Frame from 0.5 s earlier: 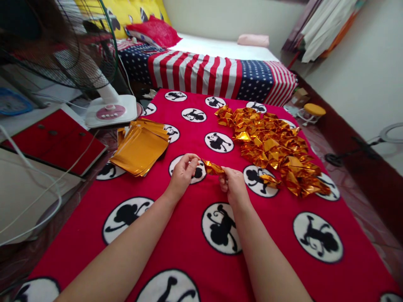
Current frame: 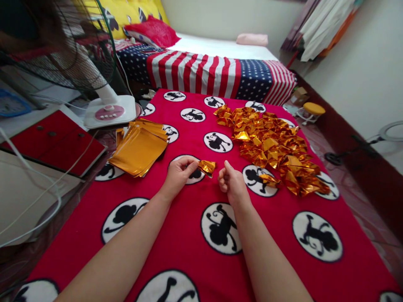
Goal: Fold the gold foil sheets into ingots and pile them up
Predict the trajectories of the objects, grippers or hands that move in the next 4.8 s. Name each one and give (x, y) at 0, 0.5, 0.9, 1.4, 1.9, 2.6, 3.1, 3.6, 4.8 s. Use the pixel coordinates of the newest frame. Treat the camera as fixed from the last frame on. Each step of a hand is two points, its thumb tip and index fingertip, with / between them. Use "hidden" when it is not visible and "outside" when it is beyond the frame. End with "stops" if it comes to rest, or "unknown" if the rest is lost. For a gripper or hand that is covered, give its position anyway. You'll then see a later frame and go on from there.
left hand: (200, 162)/(200, 166) (198, 160)/(199, 165) (200, 162)/(200, 167) (198, 162)/(199, 169) (199, 163)/(199, 169) (196, 161)/(196, 165) (198, 164)/(199, 166) (206, 166)/(205, 170) (204, 170)/(203, 170)
right hand: (224, 160)/(221, 176) (211, 173)/(211, 170) (211, 174)/(209, 173) (211, 174)/(208, 174) (212, 173)/(209, 173) (228, 168)/(229, 163) (221, 169)/(220, 167) (223, 167)/(223, 167) (215, 171)/(214, 171)

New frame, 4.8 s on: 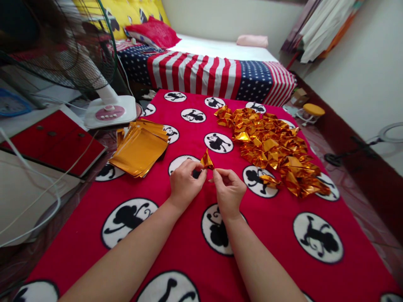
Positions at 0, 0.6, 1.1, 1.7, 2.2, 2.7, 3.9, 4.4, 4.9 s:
folded gold foil ingot: (207, 161) (207, 161) (207, 162) (216, 158) (217, 160) (209, 159) (212, 170) (218, 137) (228, 121)
left hand: (205, 170)/(203, 171) (202, 169)/(203, 169) (201, 169)/(202, 171) (198, 166)/(198, 169) (203, 167)/(203, 170) (186, 153)/(193, 149) (203, 170)/(202, 174) (205, 139)/(202, 147) (221, 125)/(217, 129)
right hand: (215, 172)/(215, 172) (214, 173)/(213, 173) (219, 172)/(218, 172) (225, 168)/(226, 170) (226, 168)/(227, 168) (223, 172)/(216, 171) (223, 169)/(221, 171) (228, 163)/(225, 167) (226, 163)/(222, 169)

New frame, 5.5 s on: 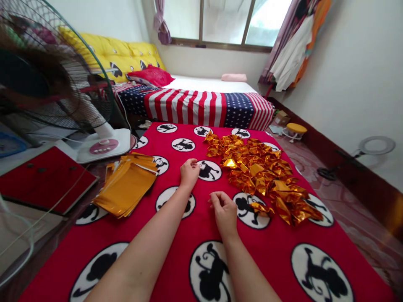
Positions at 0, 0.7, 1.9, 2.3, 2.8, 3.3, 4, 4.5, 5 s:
gold foil sheet with white back: (126, 187) (126, 187) (129, 180) (127, 181) (118, 178) (189, 194) (197, 212) (200, 203) (199, 203)
left hand: (198, 165)/(197, 161) (120, 198)/(117, 190) (131, 200)/(132, 193) (126, 201)/(128, 201) (114, 195)/(115, 193) (179, 194)/(178, 192) (190, 223)/(198, 218) (193, 202)/(187, 199) (190, 198)/(187, 196)
right hand: (213, 193)/(210, 199) (209, 195)/(208, 201) (209, 195)/(208, 202) (210, 196)/(209, 203) (209, 196)/(208, 203) (209, 205)/(225, 182) (212, 221)/(205, 215) (212, 203)/(214, 201) (205, 202)/(207, 202)

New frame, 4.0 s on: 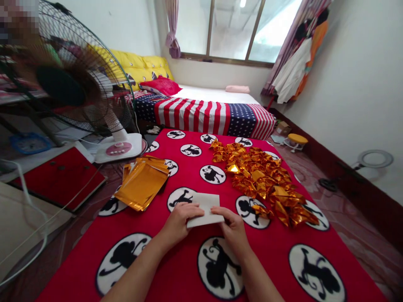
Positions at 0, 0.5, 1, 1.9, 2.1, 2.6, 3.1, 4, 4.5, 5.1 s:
gold foil sheet with white back: (205, 210) (207, 203) (206, 203) (204, 198) (204, 199) (202, 198) (205, 200) (204, 204) stops
left hand: (198, 220)/(206, 215) (200, 202)/(195, 199) (198, 198)/(194, 197) (202, 201)/(199, 195) (203, 202)/(199, 196) (201, 200)/(195, 192) (201, 201)/(195, 190) (196, 196)/(197, 198) stops
right hand: (218, 218)/(212, 213) (217, 204)/(220, 202) (212, 201)/(213, 202) (211, 202)/(213, 203) (214, 198)/(213, 205) (210, 203)/(210, 204) (216, 198)/(217, 207) stops

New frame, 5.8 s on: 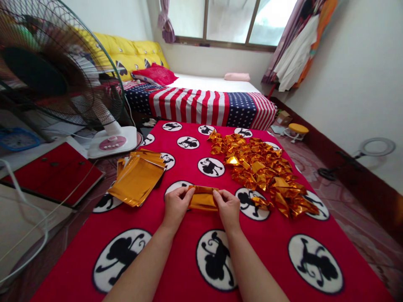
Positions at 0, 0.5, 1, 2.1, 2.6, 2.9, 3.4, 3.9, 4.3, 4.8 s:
gold foil sheet with white back: (203, 199) (203, 199) (201, 199) (199, 199) (201, 200) (202, 200) (198, 200) (193, 198) (203, 201) (210, 200)
left hand: (194, 188)/(192, 196) (193, 189)/(191, 197) (192, 191)/(189, 196) (193, 207)/(192, 194) (194, 205)/(192, 196) unknown
right hand: (215, 191)/(215, 200) (215, 191)/(215, 201) (211, 193)/(211, 197) (207, 205)/(208, 196) (222, 207)/(214, 197) (166, 210)/(182, 185) (193, 220)/(207, 195) (200, 219)/(202, 196) (195, 215)/(207, 194) (178, 211)/(195, 187)

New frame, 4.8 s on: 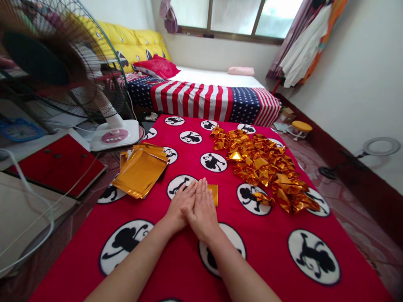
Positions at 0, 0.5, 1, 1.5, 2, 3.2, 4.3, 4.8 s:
gold foil sheet with white back: (213, 195) (206, 195) (205, 195) (204, 193) (204, 196) (203, 196) (204, 191) (202, 194)
left hand: (200, 202)/(206, 189) (196, 197)/(203, 182) (204, 207)/(201, 185) (195, 200)/(192, 181) (195, 199)/(195, 194) (193, 192)/(192, 191) (195, 199)/(197, 193) (185, 204)/(199, 197)
right hand: (181, 204)/(198, 182) (206, 210)/(216, 189) (206, 209)/(217, 189) (213, 202)/(224, 182) (209, 201)/(222, 180) (216, 194)/(214, 194) (214, 200)/(213, 201) (219, 203)/(209, 201)

